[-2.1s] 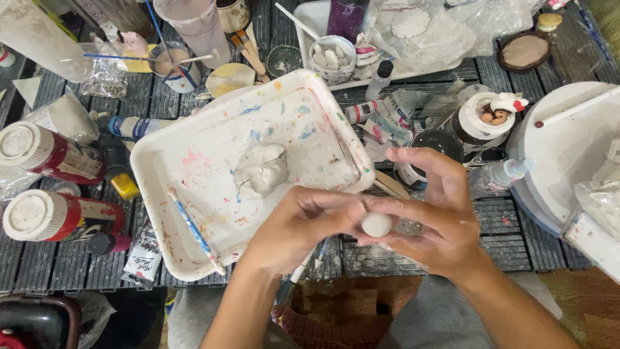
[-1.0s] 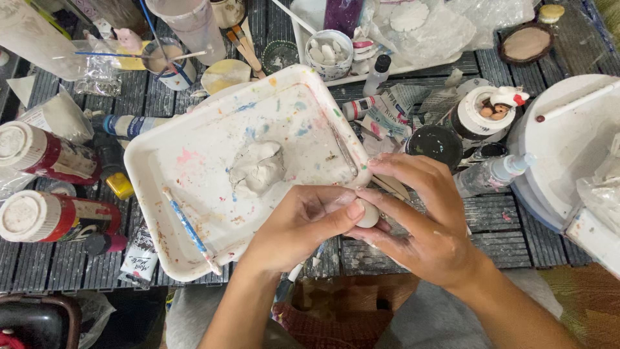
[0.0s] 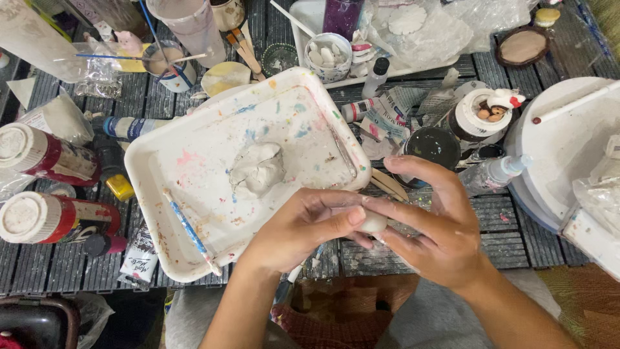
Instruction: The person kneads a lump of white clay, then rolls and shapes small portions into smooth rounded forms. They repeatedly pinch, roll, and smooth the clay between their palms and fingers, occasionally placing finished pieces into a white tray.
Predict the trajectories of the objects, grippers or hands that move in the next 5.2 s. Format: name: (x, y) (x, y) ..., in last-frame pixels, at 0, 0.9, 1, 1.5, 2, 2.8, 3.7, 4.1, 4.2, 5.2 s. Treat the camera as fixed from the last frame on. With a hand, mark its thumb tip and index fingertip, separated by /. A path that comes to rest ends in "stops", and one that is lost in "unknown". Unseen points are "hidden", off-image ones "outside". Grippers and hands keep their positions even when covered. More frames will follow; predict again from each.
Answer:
small white clay ball: (372, 222) (374, 239) (377, 239) (380, 244) (378, 254) (380, 249) (385, 258) (386, 256) (387, 259) (373, 233)
left hand: (359, 213)/(378, 212) (365, 255)/(386, 219) (355, 264)/(372, 195) (366, 259)/(379, 231) (364, 260)/(380, 199) (367, 268)/(375, 228) (374, 274)/(379, 249) (376, 275)/(378, 243) (378, 277)/(380, 248) (366, 258)/(362, 197)
right hand: (373, 227)/(371, 197) (370, 249)/(380, 224) (375, 255)/(384, 228) (369, 246)/(382, 224) (367, 248)/(383, 235) (379, 265)/(387, 236) (388, 278)/(399, 246) (396, 273)/(406, 254) (397, 272)/(407, 258) (393, 247)/(412, 204)

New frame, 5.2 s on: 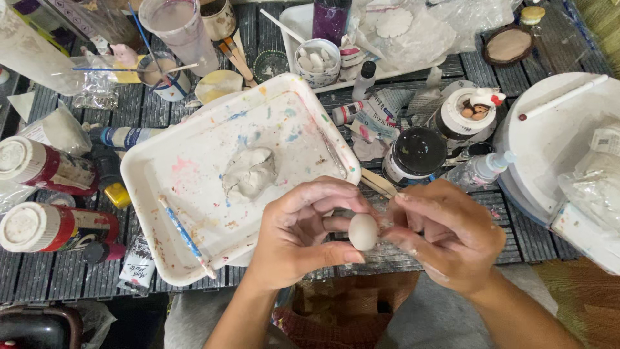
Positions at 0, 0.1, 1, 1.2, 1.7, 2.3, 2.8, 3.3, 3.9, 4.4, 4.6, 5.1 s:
small white clay ball: (363, 232) (360, 232) (364, 209) (366, 212) (361, 218) (365, 246) (357, 220) (365, 225) (363, 213) stops
left hand: (357, 257)/(351, 197) (359, 260)/(358, 199) (372, 228)/(367, 193) (376, 235)/(372, 196) (370, 241)/(367, 203) (369, 263)/(353, 244) (370, 236)/(365, 202) (372, 245)/(369, 206) (368, 231)/(373, 197) (373, 230)/(377, 198) (374, 239)/(372, 197) (366, 236)/(366, 204)
right hand: (385, 246)/(401, 202) (389, 236)/(403, 201) (386, 214)/(385, 182) (394, 216)/(391, 184) (420, 220)/(428, 223) (411, 235)/(426, 199) (400, 226)/(406, 194) (392, 225)/(383, 196) (380, 230)/(370, 184) (379, 222)/(368, 176) (392, 204)/(378, 178) (371, 230)/(372, 193)

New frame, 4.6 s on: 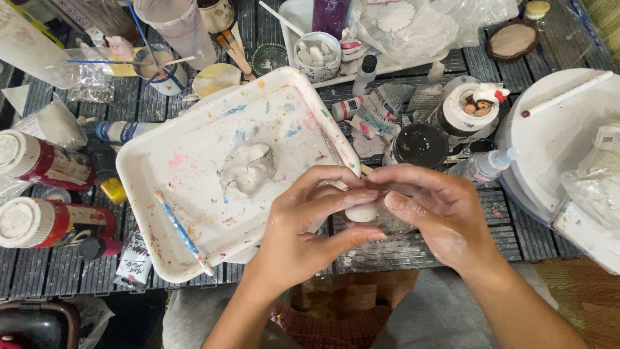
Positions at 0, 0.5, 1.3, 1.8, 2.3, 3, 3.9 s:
small white clay ball: (361, 211) (364, 212) (363, 213) (366, 211) (367, 214) (384, 223) (371, 241)
left hand: (373, 237)/(372, 195) (365, 234)/(366, 201) (360, 230)/(365, 200) (349, 207)/(363, 197) (331, 184)/(350, 184) (346, 223)/(361, 194) (343, 247)/(381, 184)
right hand: (392, 202)/(378, 175) (371, 227)/(372, 190) (368, 235)/(373, 206) (371, 225)/(375, 198) (368, 235)/(378, 201) (383, 242)/(401, 214) (372, 249)/(381, 227)

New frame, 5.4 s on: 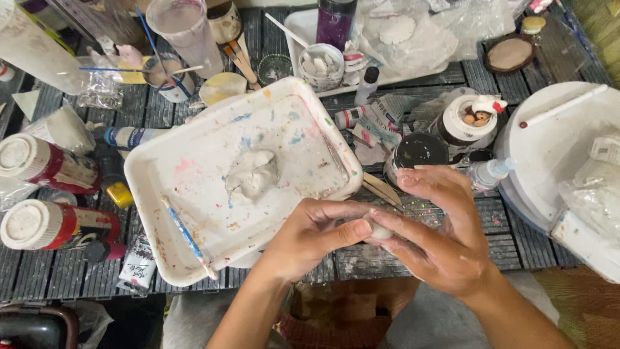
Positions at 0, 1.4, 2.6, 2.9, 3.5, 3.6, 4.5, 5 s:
small white clay ball: (379, 229) (384, 217) (376, 227) (374, 227) (372, 246) (373, 249) (365, 233) (372, 235)
left hand: (365, 226)/(381, 215) (393, 241)/(381, 204) (371, 243)/(372, 216) (369, 246)/(376, 224) (369, 268)/(340, 213) (368, 274)/(333, 201) (370, 246)/(379, 222) (378, 246)/(375, 228)
right hand: (372, 237)/(377, 213) (376, 231)/(395, 206) (376, 237)/(386, 214) (373, 230)/(382, 219) (376, 275)/(380, 221) (380, 278)/(376, 233) (365, 255)/(366, 219) (369, 253)/(373, 217)

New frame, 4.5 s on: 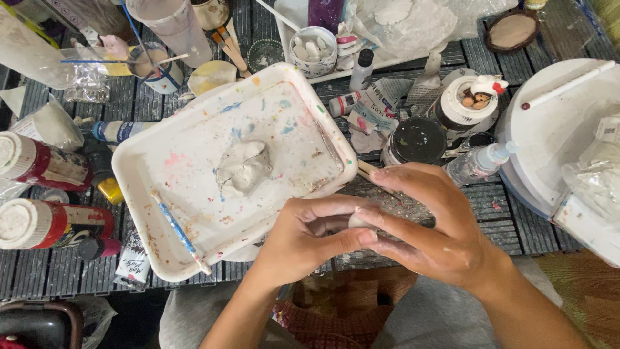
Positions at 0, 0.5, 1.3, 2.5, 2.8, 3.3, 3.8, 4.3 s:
small white clay ball: (361, 224) (369, 225) (363, 225) (365, 251) (371, 247) (373, 244) (372, 232) (366, 214)
left hand: (367, 237)/(376, 212) (375, 237)/(371, 218) (338, 225)/(380, 217) (345, 238)/(379, 240) (336, 230)/(384, 229) (349, 233)/(387, 228) (346, 229)/(381, 220) (338, 206)/(376, 213)
right hand: (362, 246)/(362, 209) (366, 243)/(369, 207) (354, 264)/(369, 201) (355, 272)/(364, 231) (359, 265)/(373, 226) (352, 267)/(360, 221) (358, 264)/(355, 218) (368, 242)/(365, 197)

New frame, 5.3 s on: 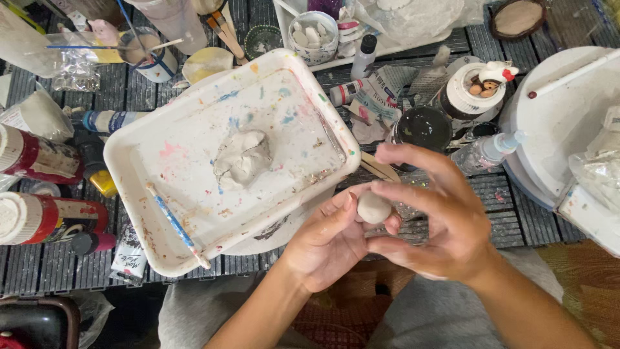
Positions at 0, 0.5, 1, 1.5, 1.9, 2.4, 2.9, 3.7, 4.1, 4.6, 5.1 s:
small white clay ball: (374, 207) (375, 209) (371, 210) (368, 217) (367, 233) (371, 220) (367, 216) (363, 209) (319, 155) (311, 157) hidden
left hand: (345, 197)/(388, 192) (351, 199)/(376, 196) (347, 203)/(387, 201) (353, 226)/(381, 207) (351, 245)/(380, 214) (382, 237)/(369, 202) (372, 224)/(362, 202) (372, 234)/(379, 205) (272, 181)/(246, 142) (260, 185)/(230, 144) (288, 175)/(227, 122)
right hand: (375, 247)/(378, 188) (365, 225)/(378, 196) (356, 240)/(372, 191) (369, 226)/(371, 201) (370, 239)/(374, 217) (378, 261)/(382, 178) (381, 232)/(371, 191) (376, 229)/(362, 172) (321, 171)/(317, 134) (307, 174)/(306, 131) (272, 146)/(284, 128)

